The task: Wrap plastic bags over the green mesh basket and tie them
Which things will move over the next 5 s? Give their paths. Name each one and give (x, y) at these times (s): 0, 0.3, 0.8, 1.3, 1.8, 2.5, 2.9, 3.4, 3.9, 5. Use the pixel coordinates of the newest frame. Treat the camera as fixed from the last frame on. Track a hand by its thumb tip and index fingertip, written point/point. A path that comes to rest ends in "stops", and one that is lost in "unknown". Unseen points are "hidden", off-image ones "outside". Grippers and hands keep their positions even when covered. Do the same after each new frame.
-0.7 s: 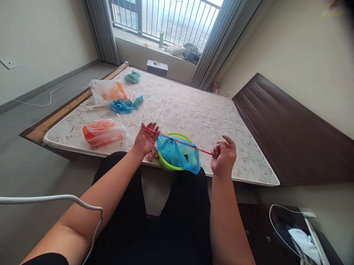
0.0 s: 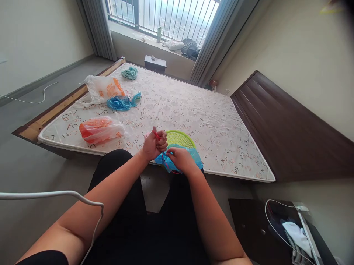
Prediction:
blue plastic bag with red drawstring: (178, 160) (173, 158) (173, 166) (180, 161) (178, 164) (177, 161) (174, 162) (178, 164) (180, 164) (173, 114)
green mesh basket: (178, 144) (178, 144) (178, 144) (178, 144) (178, 144) (178, 144) (178, 144) (178, 144) (178, 144) (172, 155)
left hand: (155, 123)/(162, 137) (148, 120)/(151, 131) (173, 152)/(171, 153) (182, 153)/(183, 156) (188, 162)/(180, 169) (178, 143)/(177, 149) (178, 154)/(177, 158) (180, 157)/(183, 158) (181, 161)/(185, 162) (168, 155)/(160, 139)
right hand: (167, 154)/(166, 154) (180, 153)/(179, 153) (175, 151)/(170, 149) (193, 138)/(192, 137) (182, 147)/(178, 140) (173, 158)/(171, 160) (179, 147)/(176, 141) (179, 148)/(177, 146) (184, 147)/(184, 147) (174, 81)/(171, 79)

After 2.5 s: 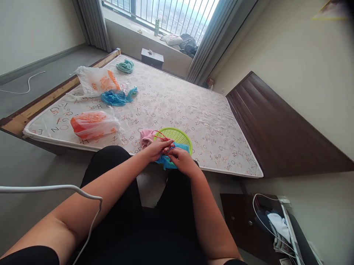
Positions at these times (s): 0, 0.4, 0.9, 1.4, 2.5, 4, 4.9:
blue plastic bag with red drawstring: (173, 158) (170, 159) (174, 161) (175, 161) (169, 111) (126, 117) (126, 117)
green mesh basket: (174, 141) (174, 141) (174, 141) (174, 141) (169, 152) (161, 153) (172, 153)
pink cloth: (147, 138) (147, 138) (147, 138) (147, 138) (147, 138) hidden (180, 158)
left hand: (175, 140)/(173, 146) (174, 151)/(173, 155) (177, 154)/(179, 155) (177, 158)/(180, 159) (165, 151)/(157, 135) (165, 153)/(162, 150) (166, 154)/(166, 147)
right hand: (169, 154)/(168, 156) (176, 144)/(172, 138) (175, 145)/(174, 143) (180, 144)/(181, 144) (173, 78)/(169, 75) unknown

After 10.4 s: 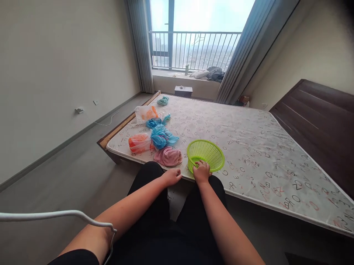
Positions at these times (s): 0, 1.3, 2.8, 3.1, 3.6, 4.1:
left hand: (183, 176)/(181, 177) (163, 178)/(158, 183) (163, 159)/(171, 166) (163, 158)/(168, 164) (166, 159)/(170, 166) (161, 158)/(164, 163)
right hand: (195, 167)/(195, 163) (198, 165)/(204, 157) (181, 177)/(190, 187) (182, 175)/(190, 186) (183, 172)/(190, 184) (188, 172)/(191, 185)

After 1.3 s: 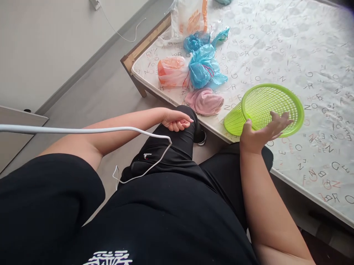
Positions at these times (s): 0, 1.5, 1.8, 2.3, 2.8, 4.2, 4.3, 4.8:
blue plastic bag with red drawstring: (205, 68) (205, 68) (205, 68) (205, 68) (205, 68) (212, 88) (210, 90) (212, 95)
left hand: (193, 122)/(186, 126) (199, 99)/(204, 112) (198, 98)/(200, 109) (204, 100)/(205, 111) (198, 97)/(198, 105) (213, 105)/(207, 102) (212, 113)/(209, 107) (202, 106)/(207, 102)
right hand: (249, 121)/(268, 113) (215, 128)/(221, 142) (216, 126)/(221, 141) (219, 123)/(221, 138) (225, 125)/(223, 140) (217, 116)/(228, 103) (211, 117)/(217, 104) (230, 112)/(227, 113)

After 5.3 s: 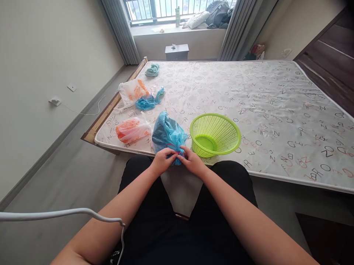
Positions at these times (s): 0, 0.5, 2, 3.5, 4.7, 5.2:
blue plastic bag with red drawstring: (168, 135) (172, 138) (177, 139) (182, 148) (161, 138) (170, 147)
crumpled black bundle: hidden hidden hidden hidden (149, 116) (122, 127)
left hand: (177, 154)/(177, 155) (164, 149)/(160, 158) (161, 144)/(155, 147) (204, 182)/(215, 167) (136, 132)/(140, 129) unknown
right hand: (178, 156)/(177, 151) (190, 146)/(190, 148) (203, 145)/(206, 135) unknown

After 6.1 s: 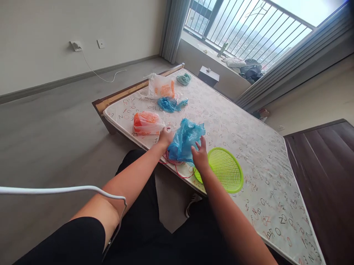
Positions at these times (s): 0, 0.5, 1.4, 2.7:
translucent white bag with orange-red contents: (148, 124) (159, 141) (190, 187) (193, 191)
right hand: (193, 147)/(202, 137) (193, 198)/(188, 192) (198, 200)/(196, 194) (206, 192)/(201, 190)

